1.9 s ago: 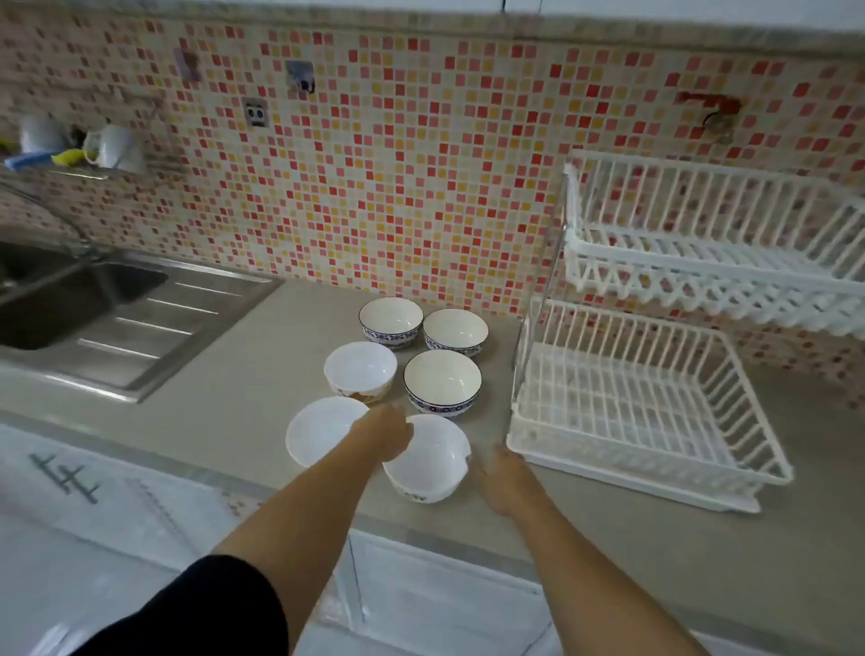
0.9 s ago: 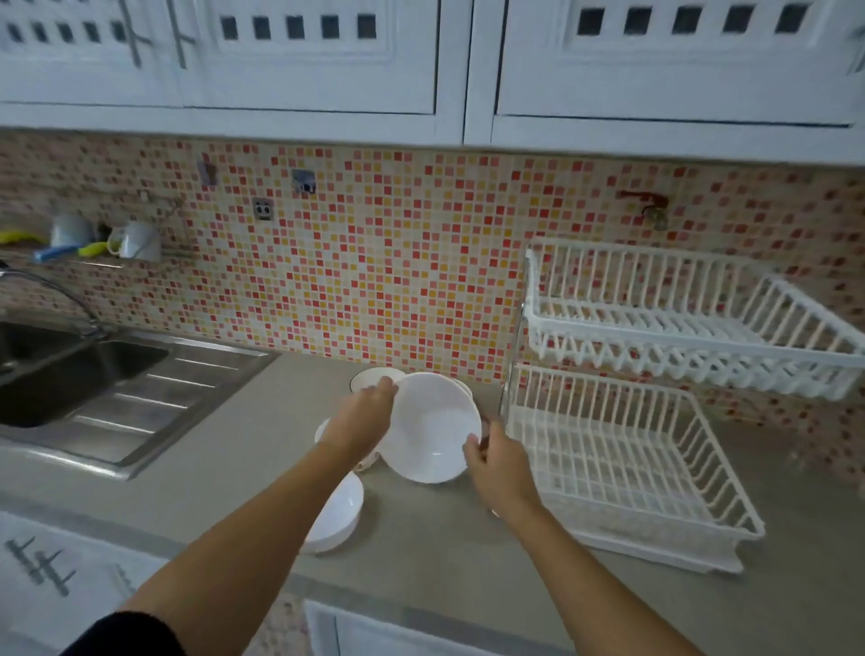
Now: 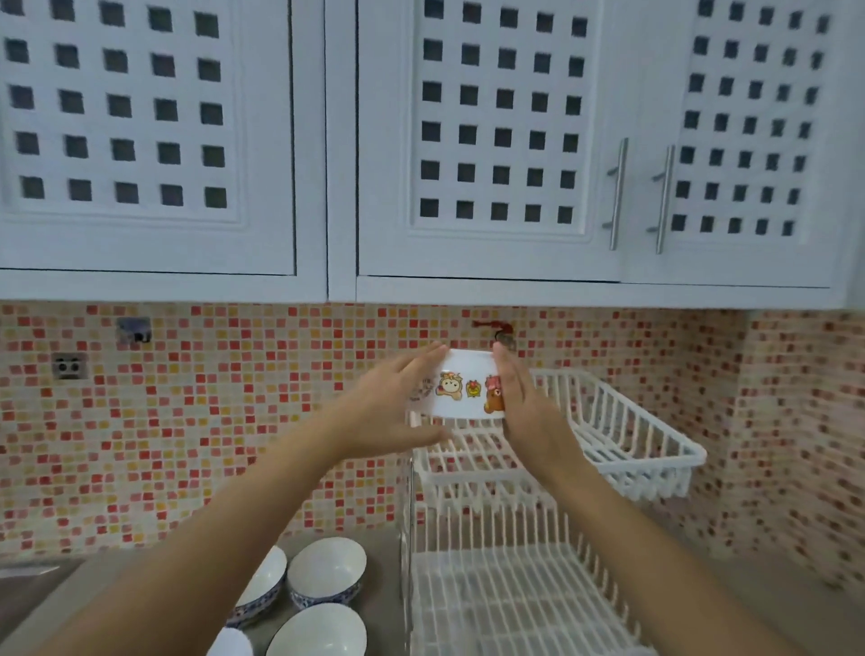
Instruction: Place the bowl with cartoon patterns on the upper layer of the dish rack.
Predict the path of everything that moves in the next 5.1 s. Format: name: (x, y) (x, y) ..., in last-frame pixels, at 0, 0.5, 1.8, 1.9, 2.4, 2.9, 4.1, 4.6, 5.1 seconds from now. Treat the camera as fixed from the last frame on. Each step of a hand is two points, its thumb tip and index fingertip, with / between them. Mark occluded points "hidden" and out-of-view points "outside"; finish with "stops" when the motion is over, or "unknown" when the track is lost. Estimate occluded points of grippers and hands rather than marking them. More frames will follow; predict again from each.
white bowl with cartoon animals: (461, 385) (487, 394) (475, 443) stops
white bowl with cartoon animals: outside outside outside outside outside outside (336, 406) (463, 366) (490, 401)
left hand: (457, 425)/(453, 336) (480, 433)/(479, 371) (453, 414)/(455, 373) (430, 383)/(423, 359) (206, 511)/(188, 503) outside (308, 418)/(294, 373) (459, 389)/(448, 334) (493, 425)/(475, 383)
right hand: (509, 412)/(500, 348) (502, 426)/(500, 365) (498, 412)/(478, 373) (465, 389)/(457, 358) (238, 514)/(251, 480) outside (369, 401)/(373, 354) (490, 371)/(487, 331) (499, 425)/(495, 368)

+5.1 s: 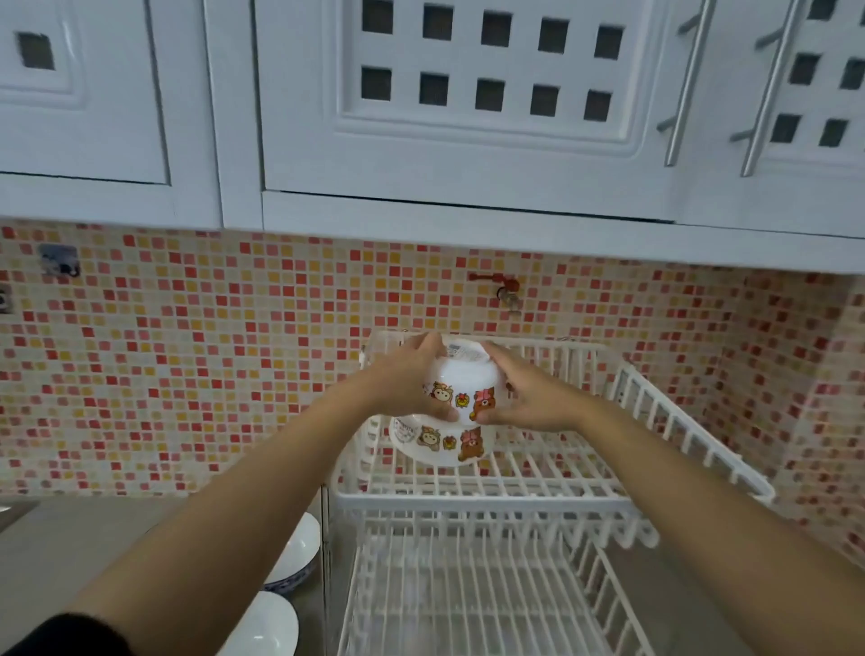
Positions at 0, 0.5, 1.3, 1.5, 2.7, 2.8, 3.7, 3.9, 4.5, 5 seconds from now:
white bowl with cartoon animals: (462, 381) (455, 411) (429, 410) stops
white bowl with cartoon bear and green band: outside outside outside outside (132, 493) (165, 445) (431, 284) (468, 320) (467, 378) (448, 414)
left hand: (459, 417)/(445, 355) (450, 442)/(437, 373) (96, 464)/(77, 435) (45, 534)/(27, 505) (32, 484)/(39, 459) (66, 464)/(63, 435) (403, 326)/(383, 244) (452, 366)/(434, 280) (459, 430)/(443, 334) (429, 467)/(432, 393)
right hand: (467, 417)/(475, 337) (465, 448)/(467, 363) (136, 460)/(169, 410) (103, 530)/(138, 487) (178, 453)/(196, 447) (206, 428)/(222, 424) (474, 298)/(487, 242) (503, 322)/(518, 277) (490, 427)/(479, 350) (475, 479)/(462, 394)

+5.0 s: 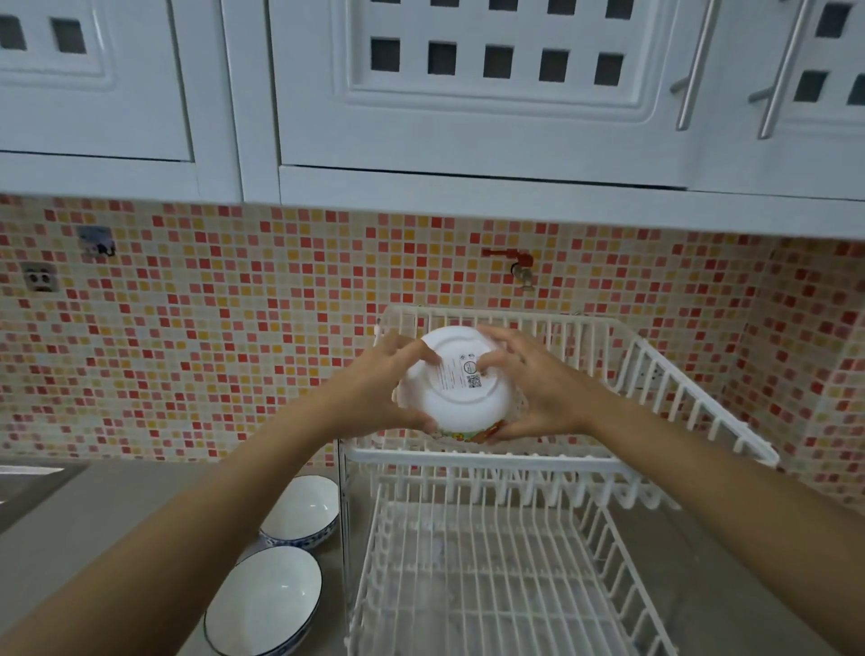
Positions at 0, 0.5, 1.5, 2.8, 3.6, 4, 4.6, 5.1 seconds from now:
large bowl with blue geometric band: (265, 602) (265, 602) (265, 602) (159, 366) (610, 286) (644, 316) (602, 387) (593, 390)
left hand: (438, 428)/(442, 360) (437, 432)/(442, 357) (183, 487)/(184, 467) (68, 383)/(89, 357) (583, 290)/(581, 220) (641, 377)/(631, 278) (615, 445)/(596, 358) (608, 441)/(590, 360)
right hand: (483, 441)/(471, 361) (487, 447)/(470, 348) (249, 486)/(296, 451) (204, 393)/(251, 343) (674, 295)/(671, 223) (680, 335)/(685, 257) (652, 376)/(658, 344) (654, 383)/(660, 351)

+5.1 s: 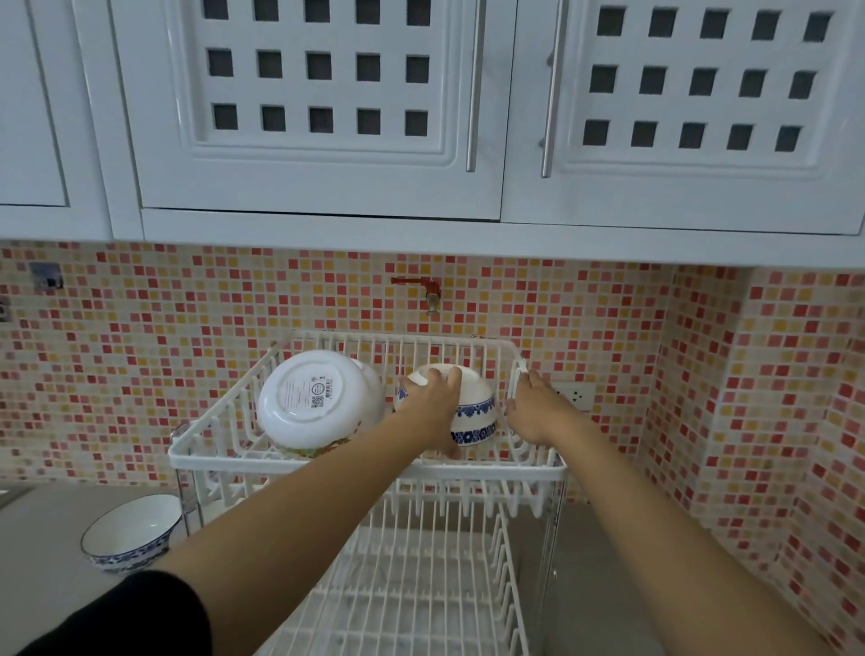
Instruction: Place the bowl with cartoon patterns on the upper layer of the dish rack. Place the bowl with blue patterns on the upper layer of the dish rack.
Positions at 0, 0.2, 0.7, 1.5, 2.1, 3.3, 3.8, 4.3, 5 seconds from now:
large bowl with blue geometric band: (457, 407) (456, 408) (457, 411) (444, 430) stops
bowl with blue floral pattern: (140, 531) (140, 531) (140, 531) (140, 531) (140, 531) (59, 490) (72, 338) (397, 336) (459, 380)
left hand: (456, 454)/(451, 378) (456, 454)/(450, 378) (451, 439)/(445, 374) (31, 344)/(28, 325) (48, 525)/(40, 528) outside/(20, 454) outside (312, 389)/(334, 286) (458, 422)/(447, 355)
right hand: (509, 399)/(525, 370) (509, 400)/(525, 369) (505, 393)/(525, 364) (63, 347)/(128, 313) (100, 535)/(139, 540) (71, 496)/(95, 459) (37, 336)/(68, 296) (411, 305)/(385, 264) (465, 431)/(461, 344)

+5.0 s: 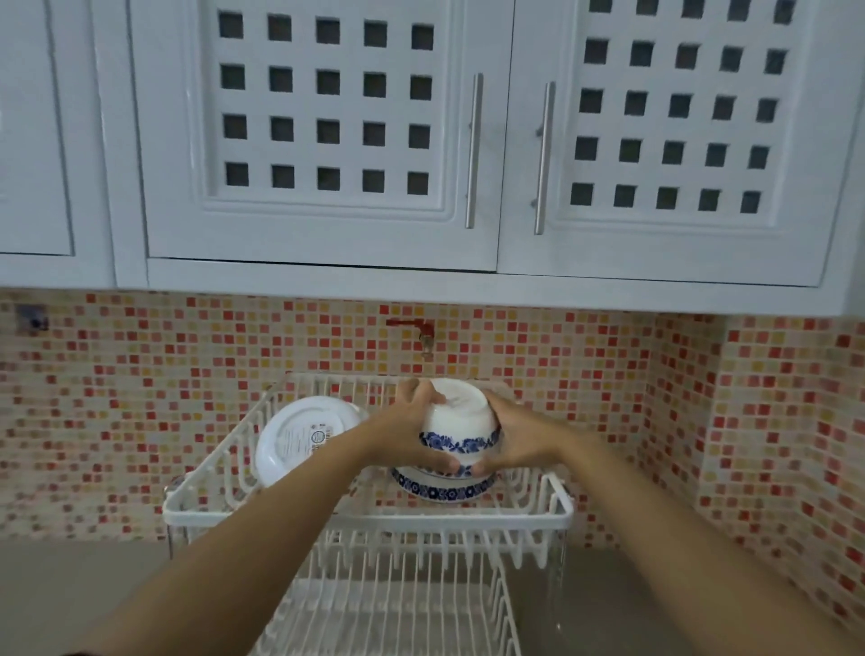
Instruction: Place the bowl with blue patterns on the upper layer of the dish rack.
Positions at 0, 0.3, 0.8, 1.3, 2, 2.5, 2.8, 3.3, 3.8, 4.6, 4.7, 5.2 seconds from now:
bowl with blue floral pattern: (457, 423) (454, 431) (458, 433) (451, 448) (451, 448) (451, 448) (451, 448) (451, 448) (451, 448) (451, 448) (451, 448) hidden
bowl with blue floral pattern: (196, 591) (196, 591) (196, 591) (196, 591) (196, 591) (197, 590) (168, 578) (51, 441) (150, 312) (432, 392) (447, 405) (455, 437)
left hand: (459, 468)/(446, 399) (455, 476)/(438, 411) (452, 466)/(438, 404) (267, 345)/(265, 320) (84, 510)/(83, 509) (149, 606)/(149, 596) (112, 590)/(126, 571) outside/(10, 398) (66, 346)/(72, 262) (417, 436)/(412, 358) (441, 446)/(428, 369) (452, 499)/(445, 398)
right hand: (466, 478)/(460, 388) (467, 483)/(457, 404) (476, 480)/(461, 409) (296, 376)/(319, 340) (150, 506)/(203, 486) (188, 613)/(210, 620) (176, 606)/(202, 575) (73, 424)/(105, 398) (208, 338)/(194, 265) (456, 453)/(463, 340) (469, 479)/(476, 355) (452, 506)/(471, 383)

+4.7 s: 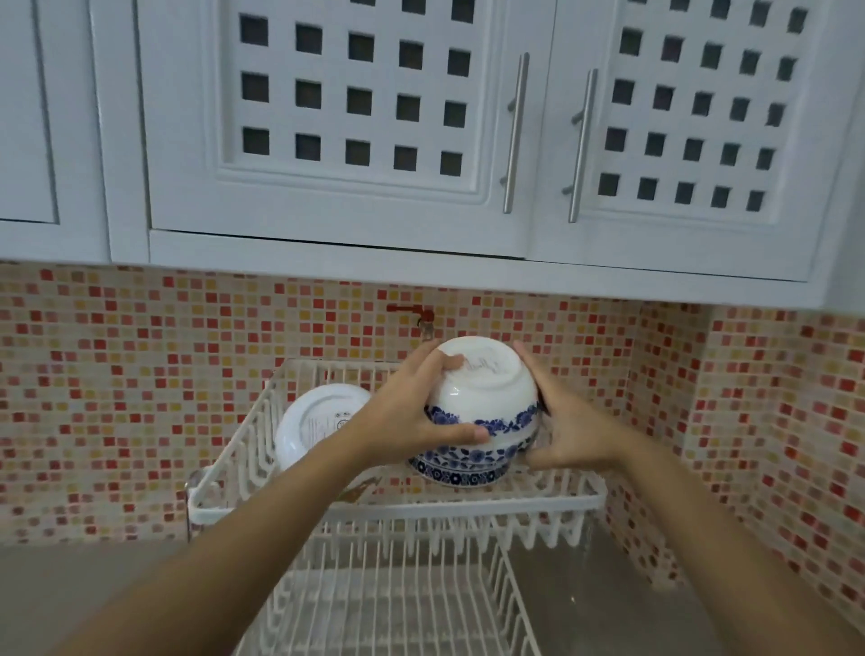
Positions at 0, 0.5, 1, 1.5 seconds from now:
bowl with blue floral pattern: (481, 392) (480, 424) (477, 436) (478, 435)
left hand: (490, 433)/(466, 356) (489, 485)/(475, 385) (483, 499)/(471, 381) (486, 496)/(467, 382)
right hand: (508, 465)/(509, 342) (491, 492)/(496, 370) (491, 498)/(498, 377) (490, 496)/(502, 373)

